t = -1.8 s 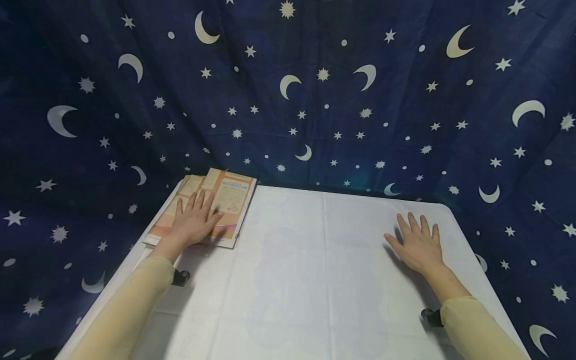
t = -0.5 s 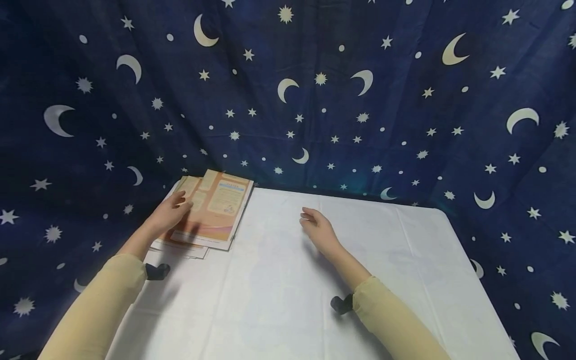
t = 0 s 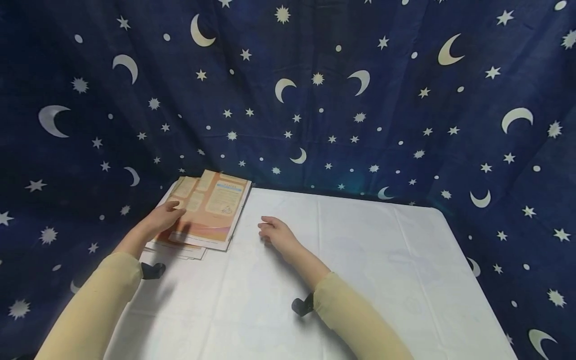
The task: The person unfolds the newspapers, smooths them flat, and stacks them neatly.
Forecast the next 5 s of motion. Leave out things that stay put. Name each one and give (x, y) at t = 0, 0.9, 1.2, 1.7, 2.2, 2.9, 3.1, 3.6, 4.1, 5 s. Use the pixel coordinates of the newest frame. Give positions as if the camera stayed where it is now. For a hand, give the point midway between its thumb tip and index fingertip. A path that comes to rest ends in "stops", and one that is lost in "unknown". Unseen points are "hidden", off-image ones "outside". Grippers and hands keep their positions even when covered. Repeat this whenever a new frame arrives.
newspaper with orange back page: (216, 208) (216, 208) (217, 207) (224, 200) (243, 197) (294, 210) (312, 219) (340, 236) (346, 236) (352, 240)
left hand: (180, 206) (181, 216) (187, 220) (198, 216) (215, 210) (269, 232) (287, 243) (315, 261) (320, 260) (325, 266)
right hand: (262, 225) (239, 232) (240, 232) (243, 228) (262, 220) (321, 229) (339, 239) (368, 258) (376, 257) (385, 261)

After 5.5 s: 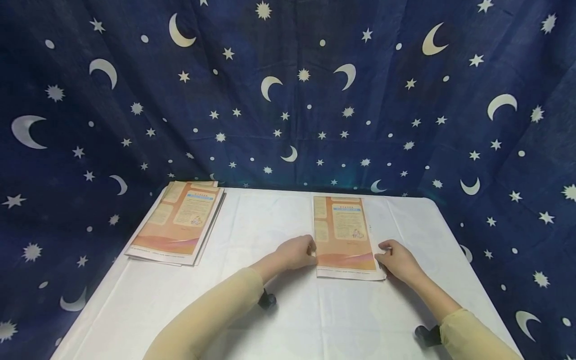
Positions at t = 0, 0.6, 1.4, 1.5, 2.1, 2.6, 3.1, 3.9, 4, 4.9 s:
newspaper with orange back page: (346, 236) (343, 236) (343, 237) (343, 237) (343, 235) (338, 227) (322, 225) (314, 230) stops
left hand: (317, 258) (321, 254) (321, 257) (321, 257) (322, 256) (319, 236) (289, 203) (279, 206) (276, 209) (260, 224)
right hand: (383, 254) (384, 244) (377, 248) (377, 247) (376, 239) (350, 232) (321, 224) (295, 235) (301, 236) (365, 247)

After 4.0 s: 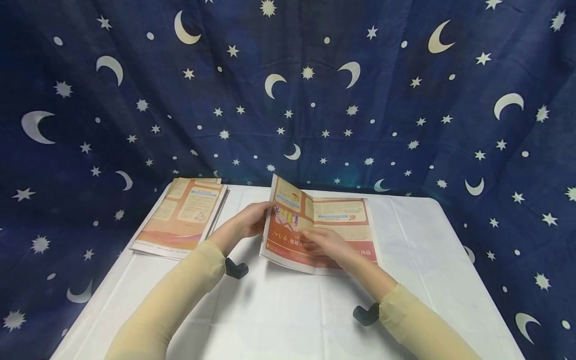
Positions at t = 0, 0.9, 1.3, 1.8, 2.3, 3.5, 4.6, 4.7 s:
left hand: (279, 207) (262, 222) (259, 224) (259, 227) (257, 227) (267, 222) (263, 199) (263, 197)
right hand: (304, 234) (367, 245) (368, 248) unknown

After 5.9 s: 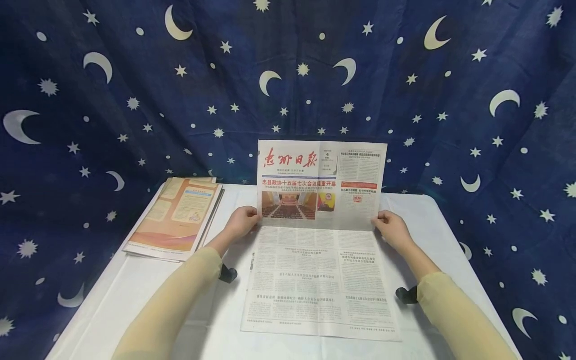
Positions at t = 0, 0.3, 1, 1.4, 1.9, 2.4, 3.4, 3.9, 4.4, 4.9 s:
newspaper with orange back page: (320, 235) (321, 243) (324, 251) (326, 254) (328, 257) (330, 258) stops
left hand: (263, 219) (263, 223) (266, 230) (266, 226) (269, 226) (274, 227) (282, 232) (283, 235) stops
right hand: (377, 219) (378, 224) (383, 231) (383, 233) (385, 237) (388, 238) (392, 233) (390, 233) (385, 240) (385, 242)

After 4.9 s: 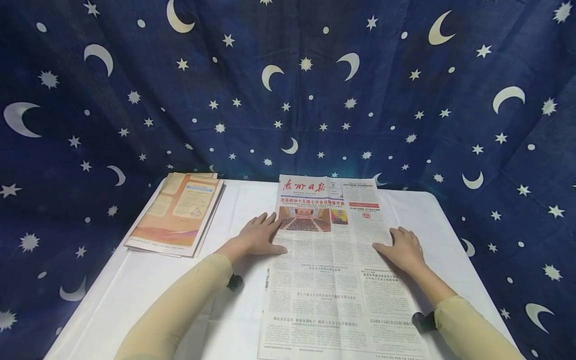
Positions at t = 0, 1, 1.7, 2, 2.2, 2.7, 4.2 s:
left hand: (286, 234) (329, 257) (335, 261) (336, 262) (340, 262) (359, 236) (358, 230)
right hand: (387, 238) (388, 236) (394, 231) (389, 227) (381, 227) (372, 226) (362, 227)

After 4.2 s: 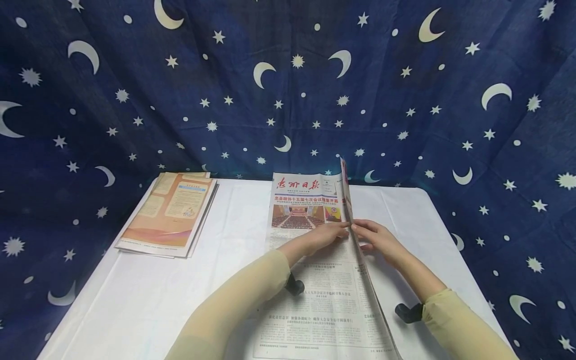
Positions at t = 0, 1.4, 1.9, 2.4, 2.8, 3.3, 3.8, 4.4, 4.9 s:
left hand: (352, 228) (343, 230) (330, 221) (294, 215) (270, 210) (247, 208) (224, 211) (213, 221) (206, 236)
right hand: (355, 224) (366, 232) (378, 235) (388, 238) (396, 237) (412, 238) (427, 239) (447, 243) (450, 246)

